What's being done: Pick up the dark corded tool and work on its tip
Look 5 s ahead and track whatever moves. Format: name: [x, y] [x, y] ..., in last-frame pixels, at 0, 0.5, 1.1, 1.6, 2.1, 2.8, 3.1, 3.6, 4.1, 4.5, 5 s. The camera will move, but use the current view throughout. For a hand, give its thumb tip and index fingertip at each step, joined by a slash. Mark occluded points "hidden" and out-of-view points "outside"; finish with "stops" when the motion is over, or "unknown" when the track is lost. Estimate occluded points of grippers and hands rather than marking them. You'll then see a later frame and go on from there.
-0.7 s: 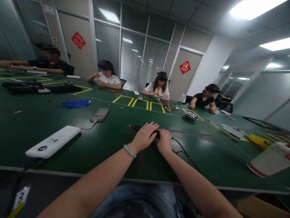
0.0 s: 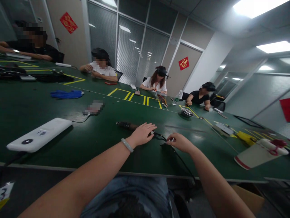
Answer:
left hand: [154, 134]/[158, 127] [157, 136]/[157, 134] [158, 137]/[156, 135] [157, 136]/[156, 135] [157, 136]/[156, 135] [157, 136]/[157, 135] [157, 136]/[157, 135] [157, 136]/[157, 135] [157, 136]/[157, 135] [157, 136]/[158, 134] [152, 145]/[151, 144]
right hand: [167, 142]/[167, 141] [162, 139]/[162, 142] [163, 137]/[161, 135] [162, 136]/[160, 136] [161, 136]/[159, 137] [161, 137]/[159, 137] [161, 137]/[160, 137] [161, 137]/[160, 136] [161, 136]/[160, 136] [160, 136]/[159, 136] [160, 133]/[160, 133]

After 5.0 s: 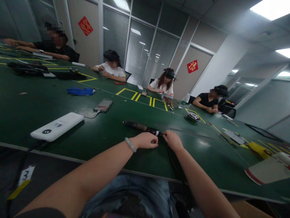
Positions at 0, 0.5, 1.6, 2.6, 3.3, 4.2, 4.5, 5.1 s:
dark corded electric screwdriver: [142, 128] [195, 140] [210, 145] [208, 145] [196, 137] [139, 127] stops
left hand: [157, 147]/[156, 145] [157, 143]/[157, 143] [155, 143]/[158, 142] [159, 141]/[159, 141] [159, 144]/[162, 143] [156, 131]/[158, 129] [158, 139]/[161, 135] [160, 137]/[160, 135]
right hand: [165, 136]/[165, 135] [209, 155]/[211, 159] [148, 140]/[148, 130] [209, 146]/[220, 147] [199, 142]/[204, 143] [157, 136]/[158, 129] [169, 149]/[172, 149] [164, 136]/[164, 136]

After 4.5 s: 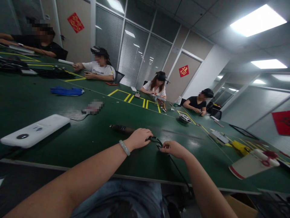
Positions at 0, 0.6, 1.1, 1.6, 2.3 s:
right hand: [161, 151]/[164, 151] [157, 138]/[156, 138] stops

